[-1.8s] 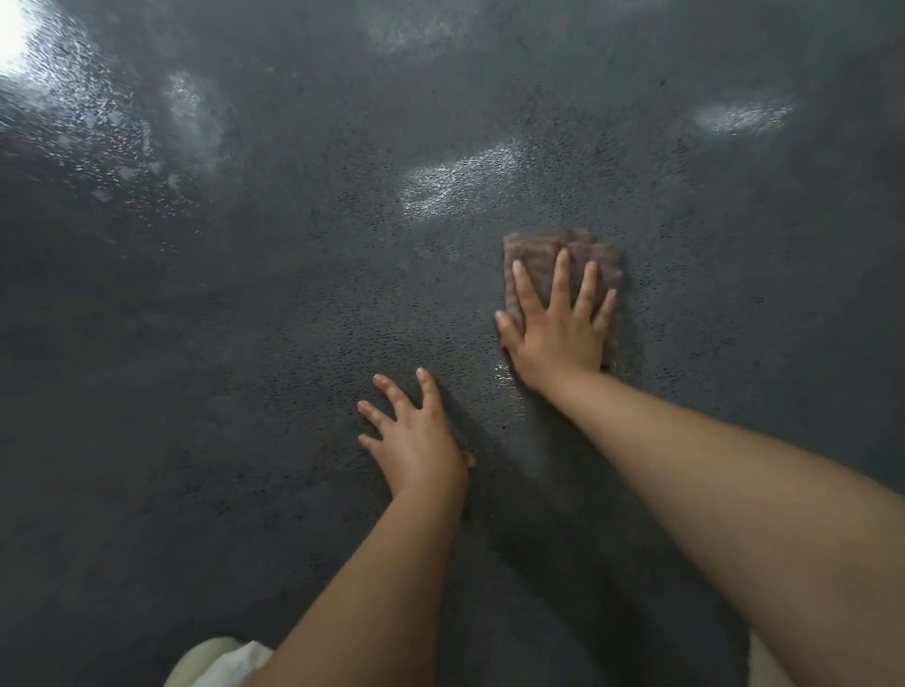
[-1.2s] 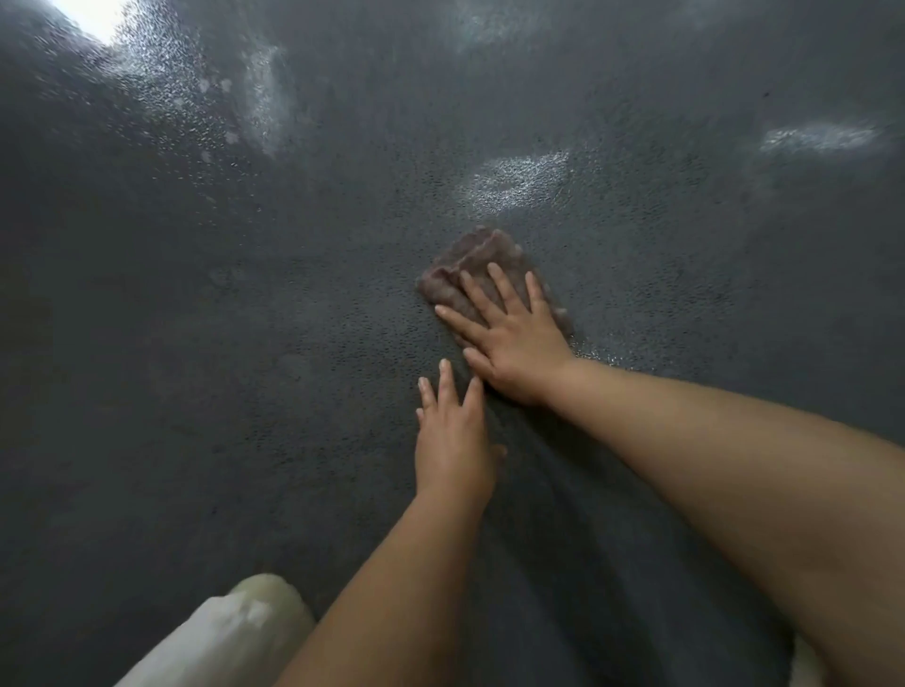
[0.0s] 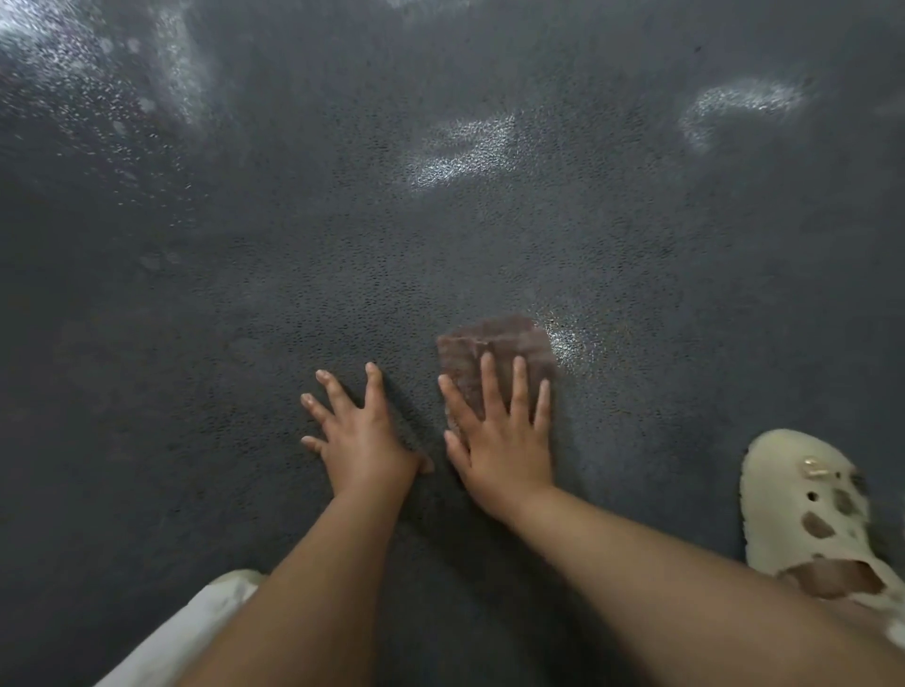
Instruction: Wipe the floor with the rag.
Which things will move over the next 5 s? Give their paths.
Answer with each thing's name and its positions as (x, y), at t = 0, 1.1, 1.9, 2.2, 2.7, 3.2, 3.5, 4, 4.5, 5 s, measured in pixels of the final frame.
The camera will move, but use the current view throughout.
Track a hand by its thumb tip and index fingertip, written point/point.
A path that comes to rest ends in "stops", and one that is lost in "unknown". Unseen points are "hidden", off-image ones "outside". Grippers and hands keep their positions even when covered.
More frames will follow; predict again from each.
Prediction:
brown rag: (495, 371) (423, 307) (345, 435) (443, 386) (251, 435) (229, 460) (239, 423) (268, 375) (157, 294) (195, 183)
left hand: (428, 453)/(365, 357) (411, 454)/(359, 365) (216, 515)/(194, 426) (216, 536)/(206, 443) (126, 563)/(101, 454) (132, 623)/(114, 490) (226, 512)/(211, 413) (329, 423)/(290, 363) (197, 309)/(158, 260) (241, 204)/(235, 150)
right hand: (446, 433)/(444, 377) (405, 374)/(386, 325) (343, 510)/(336, 459) (371, 411)/(407, 362) (298, 462)/(291, 420) (255, 503)/(269, 465) (287, 447)/(295, 419) (318, 361)/(331, 340) (290, 326)/(299, 290) (284, 270)/(298, 240)

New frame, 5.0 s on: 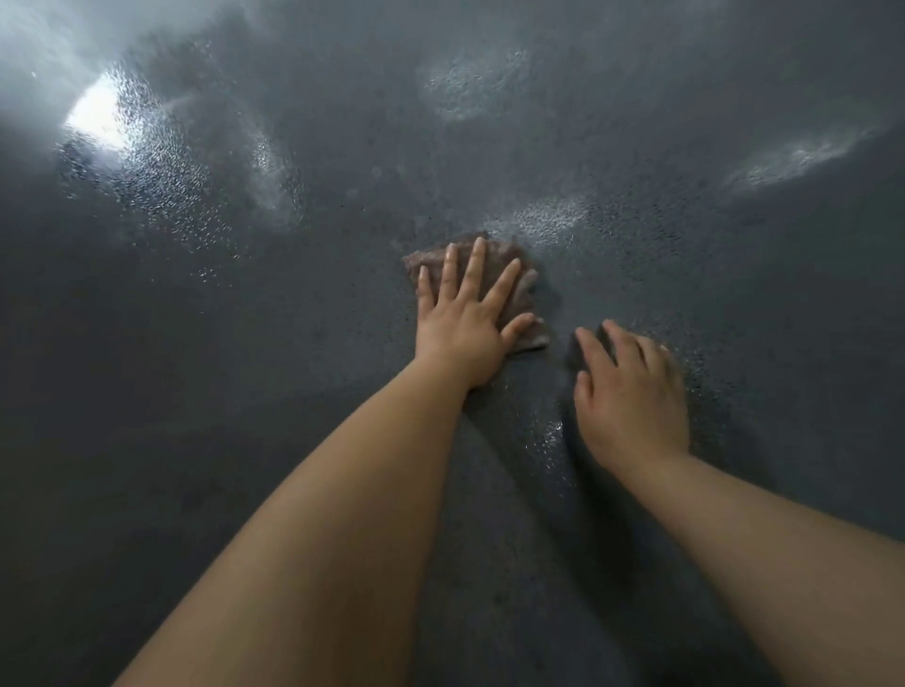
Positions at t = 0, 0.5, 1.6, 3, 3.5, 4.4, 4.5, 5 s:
brown rag: (474, 290) (306, 208) (359, 408) outside (417, 606) (247, 673) outside (184, 678)
left hand: (529, 308)/(512, 253) (352, 185)/(300, 168) (417, 397)/(362, 371) outside/(371, 673) outside/(453, 622) outside/(274, 629) outside/(198, 666) (265, 650)/(206, 616)
right hand: (586, 375)/(588, 340) (581, 368)/(586, 336) (673, 514)/(673, 474) outside/(536, 630) (427, 628)/(436, 561) (410, 674)/(389, 607) (401, 678)/(381, 610) outside/(401, 609)

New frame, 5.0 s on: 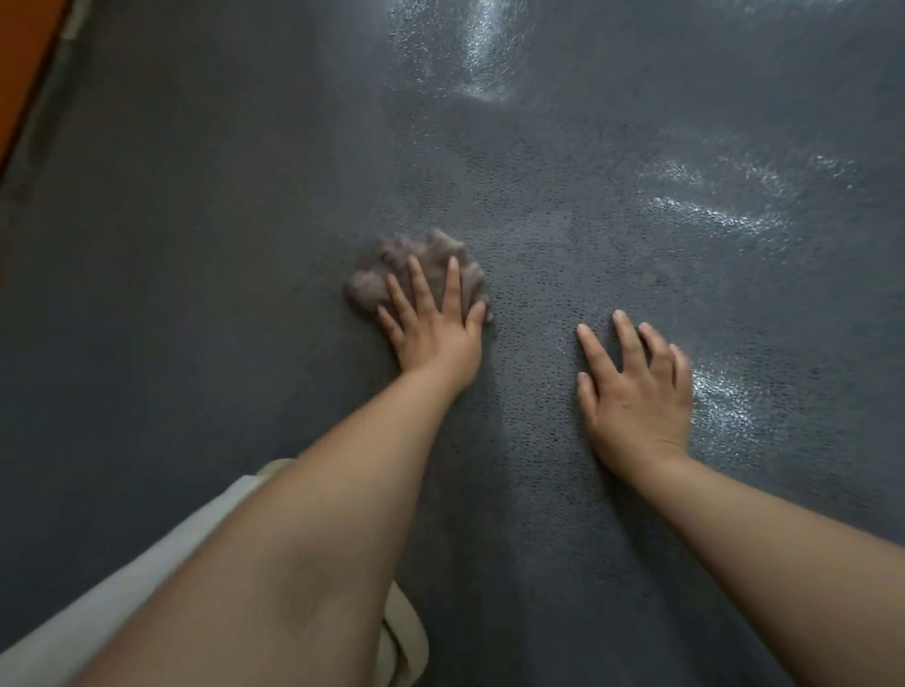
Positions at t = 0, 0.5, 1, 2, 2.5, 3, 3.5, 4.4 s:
brown rag: (419, 283) (410, 180) (651, 240) (352, 258) (485, 355) (326, 421) (469, 433) (494, 457)
left hand: (478, 299)/(447, 253) (475, 185)/(439, 151) (699, 311)/(717, 249) (397, 262)/(357, 238) (545, 393)/(517, 337) (373, 427)/(327, 401) (530, 473)/(502, 416) (530, 513)/(515, 453)
right hand: (583, 372)/(591, 331) (633, 310)/(663, 273) (735, 315)/(769, 300) (603, 337)/(618, 283) (561, 419)/(569, 363) (554, 454)/(570, 395) (557, 462)/(570, 405) (571, 465)/(570, 411)

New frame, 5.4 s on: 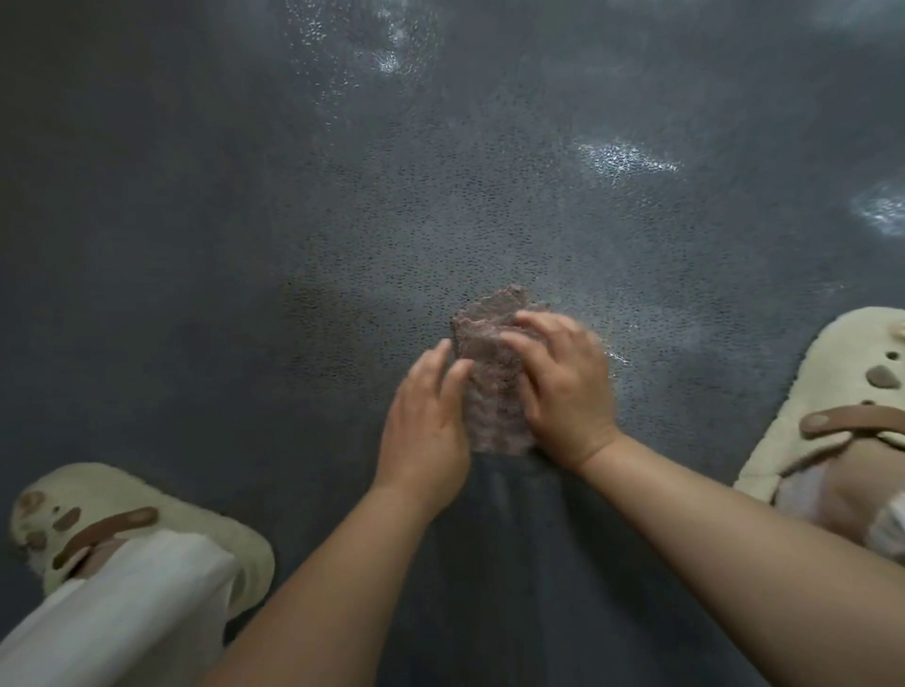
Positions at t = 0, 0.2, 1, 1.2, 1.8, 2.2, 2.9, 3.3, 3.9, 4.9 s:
brown rag: (498, 368) (518, 350) (599, 253) (578, 380) (663, 184) (671, 380) (702, 278) (883, 359) outside (711, 277)
left hand: (454, 412)/(460, 369) (452, 453)/(413, 350) (467, 480)/(420, 367) (467, 481)/(419, 368) (468, 477)/(421, 364) (467, 479)/(421, 364) (479, 476)/(445, 365) (762, 498)/(760, 309) outside (755, 329)/(730, 257)
right hand: (520, 360)/(503, 329) (460, 415)/(461, 366) (528, 273)/(571, 211) (500, 414)/(542, 361) (603, 193)/(625, 136) (606, 390)/(642, 347) (677, 280)/(698, 230) outside outside (847, 385)/(862, 331)

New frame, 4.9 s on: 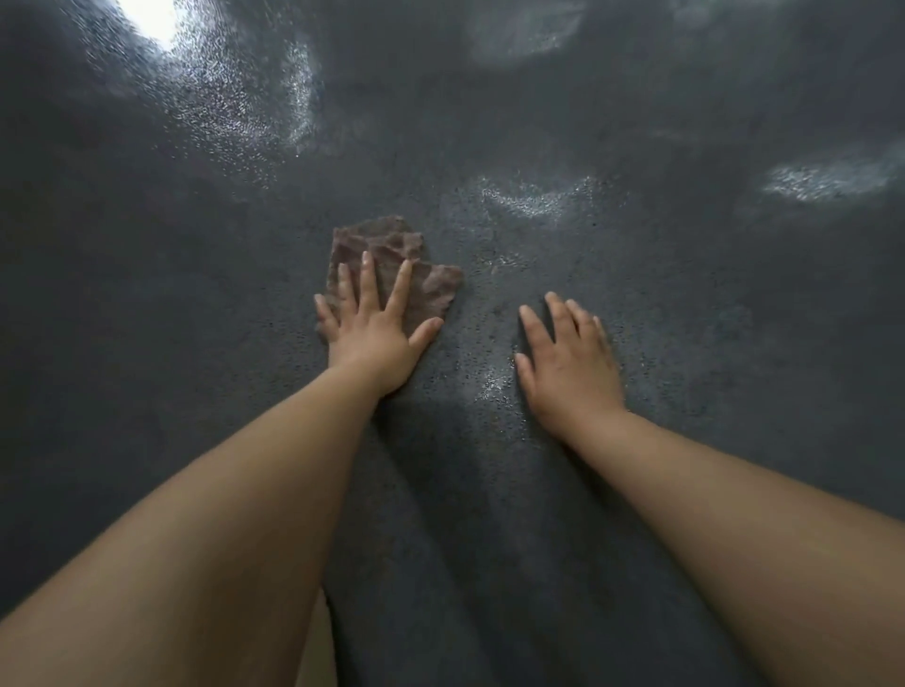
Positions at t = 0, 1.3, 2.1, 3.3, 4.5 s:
brown rag: (385, 276) (497, 287) (598, 397) (793, 361) (800, 336)
left hand: (438, 315)/(404, 256) (524, 322)/(516, 267) (584, 440)/(602, 399) (574, 429)/(591, 302) (568, 425)/(579, 306)
right hand: (516, 347)/(526, 296) (629, 302)/(656, 257) (702, 312)/(695, 280) (726, 344)/(768, 308) (736, 321)/(782, 306)

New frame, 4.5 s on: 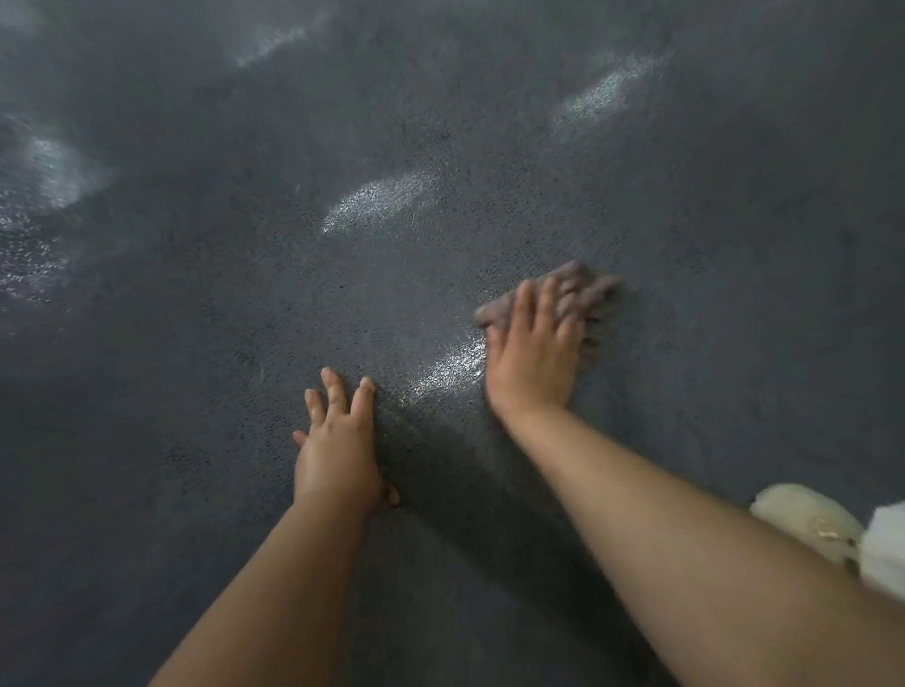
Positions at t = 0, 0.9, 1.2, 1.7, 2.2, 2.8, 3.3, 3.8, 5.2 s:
brown rag: (552, 312) (492, 421) (529, 444) (588, 494) (684, 442) (702, 457) (676, 438) (733, 315) (726, 386)
left hand: (396, 492)/(361, 371) (360, 482)/(363, 370) (399, 491)/(407, 414) (511, 541)/(499, 465) (619, 495)/(578, 464) (679, 457)/(664, 459) (604, 437)/(614, 443) (702, 357)/(707, 348) (631, 508)/(598, 416)
right hand: (499, 321)/(531, 289) (453, 481)/(462, 430) (541, 505)/(517, 458) (570, 578)/(554, 525) (666, 469)/(665, 401) (695, 456)/(713, 442) (727, 371)/(702, 344) (772, 293)/(745, 278) (680, 421)/(675, 364)

